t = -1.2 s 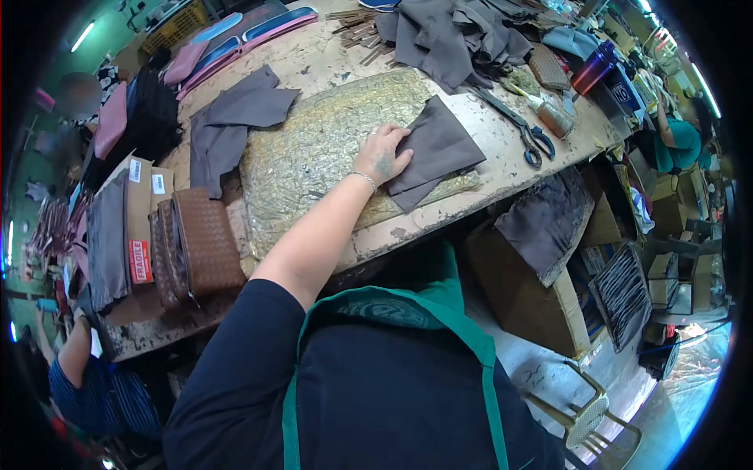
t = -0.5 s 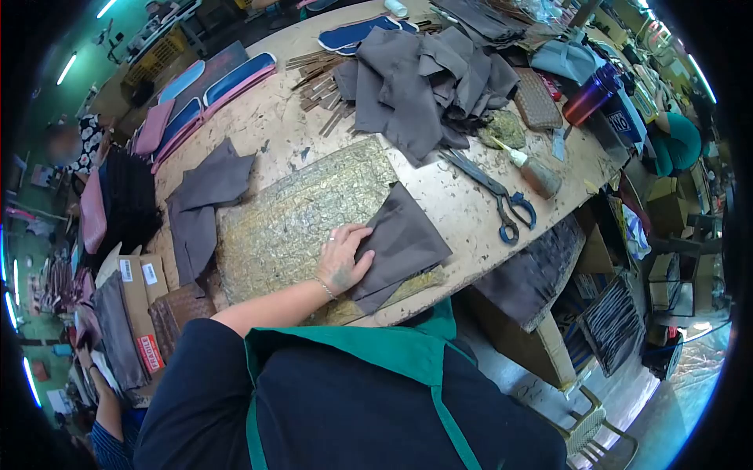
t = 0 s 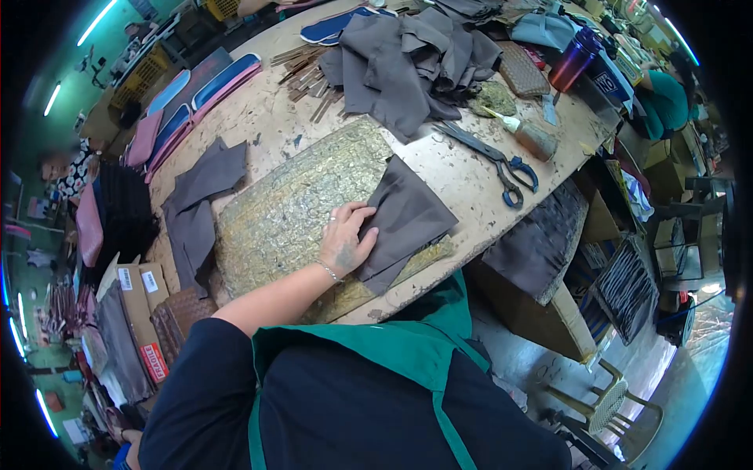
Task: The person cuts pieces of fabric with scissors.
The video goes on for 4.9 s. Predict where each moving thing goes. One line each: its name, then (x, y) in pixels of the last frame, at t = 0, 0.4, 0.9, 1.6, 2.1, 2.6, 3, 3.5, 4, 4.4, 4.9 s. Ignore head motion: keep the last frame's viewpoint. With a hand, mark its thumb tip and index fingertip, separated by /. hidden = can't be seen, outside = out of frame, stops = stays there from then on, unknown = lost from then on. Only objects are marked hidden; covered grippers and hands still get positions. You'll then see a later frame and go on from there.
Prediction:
dark grey fabric piece: (407, 221) (407, 221) (407, 221) (399, 220) (374, 244) (382, 226) (383, 220) (387, 225) (394, 215) (408, 214) (406, 218)
large scissors with blue handles: (497, 159) (497, 159) (497, 159) (497, 159) (497, 159) (497, 159) (497, 159) (497, 156) (522, 209) (526, 288) (528, 291)
left hand: (374, 233)/(372, 213) (373, 233)/(372, 214) (374, 233)/(373, 212) (367, 226)/(360, 204) (335, 266)/(338, 242) (352, 256)/(344, 216) (319, 251)/(302, 210) (460, 251)/(453, 211) (468, 237)/(474, 212) (480, 225)/(485, 210) (477, 233)/(491, 209)
right hand: (492, 379)/(499, 368) (492, 376)/(498, 369) (481, 320)/(480, 327) (523, 301)/(517, 309) (517, 216)/(524, 207) (419, 205)/(422, 177) (444, 198)/(457, 160) (511, 186)/(517, 174) (539, 247)/(543, 236) (533, 314)/(525, 317) (538, 319)/(531, 324)

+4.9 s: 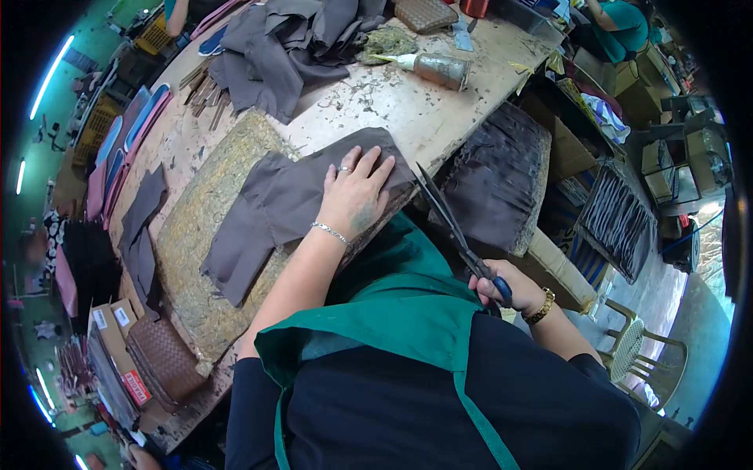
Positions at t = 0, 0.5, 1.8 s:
large scissors with blue handles: (464, 248) (454, 252) (448, 240)
right hand: (476, 283)/(477, 288) (458, 277)/(461, 286) (443, 262)/(457, 272)

